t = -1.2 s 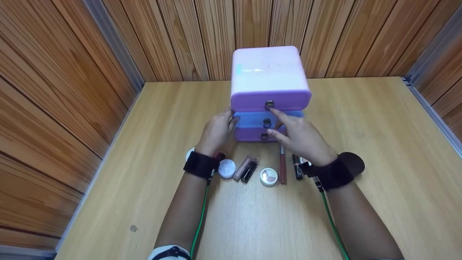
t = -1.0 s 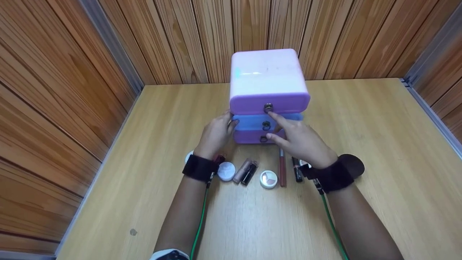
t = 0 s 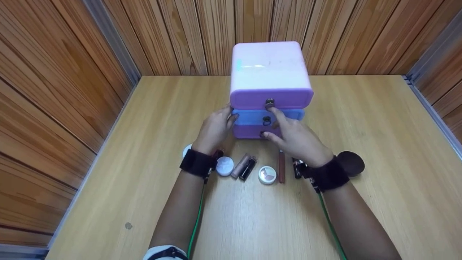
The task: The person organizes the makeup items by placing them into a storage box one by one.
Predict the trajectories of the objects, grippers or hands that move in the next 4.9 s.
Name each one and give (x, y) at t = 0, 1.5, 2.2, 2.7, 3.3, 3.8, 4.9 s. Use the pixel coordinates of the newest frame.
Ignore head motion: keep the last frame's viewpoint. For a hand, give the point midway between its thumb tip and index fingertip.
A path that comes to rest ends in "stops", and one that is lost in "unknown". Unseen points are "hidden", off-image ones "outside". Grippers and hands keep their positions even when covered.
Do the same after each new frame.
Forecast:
purple drawer with ring pull: (271, 98) (273, 118) stops
right hand: (270, 122) (274, 145) (274, 150) (277, 152) (325, 151) (342, 165) (341, 160)

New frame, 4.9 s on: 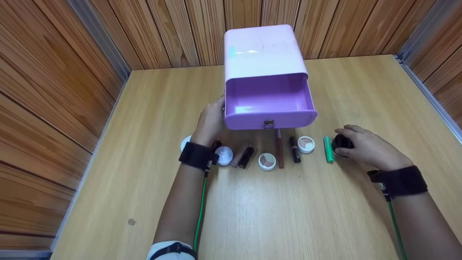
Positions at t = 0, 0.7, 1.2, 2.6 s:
round jar with glossy black lid: (344, 145) (346, 145) (357, 124) (251, 89)
right hand: (339, 141) (342, 142) (350, 121) (248, 90)

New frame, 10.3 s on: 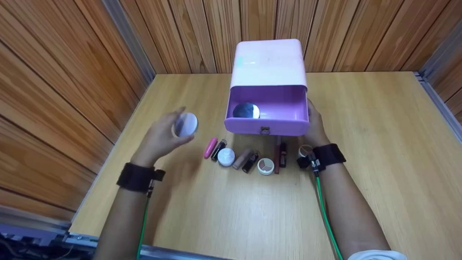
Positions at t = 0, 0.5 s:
round silver compact: (186, 125) (232, 93)
left hand: (194, 123) (237, 93)

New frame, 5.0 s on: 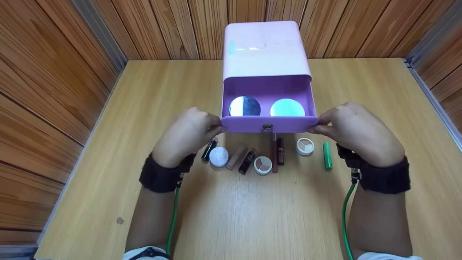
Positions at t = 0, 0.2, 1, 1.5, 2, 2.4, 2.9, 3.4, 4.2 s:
purple drawer with ring pull: (269, 108) (270, 107) (268, 95) (268, 95) (267, 90) (267, 86) stops
left hand: (227, 130) (227, 127) (225, 111) (229, 111) (232, 107) (232, 105) stops
right hand: (312, 130) (314, 125) (314, 108) (314, 108) (307, 101) (306, 99) (305, 98) (275, 119) (265, 125)

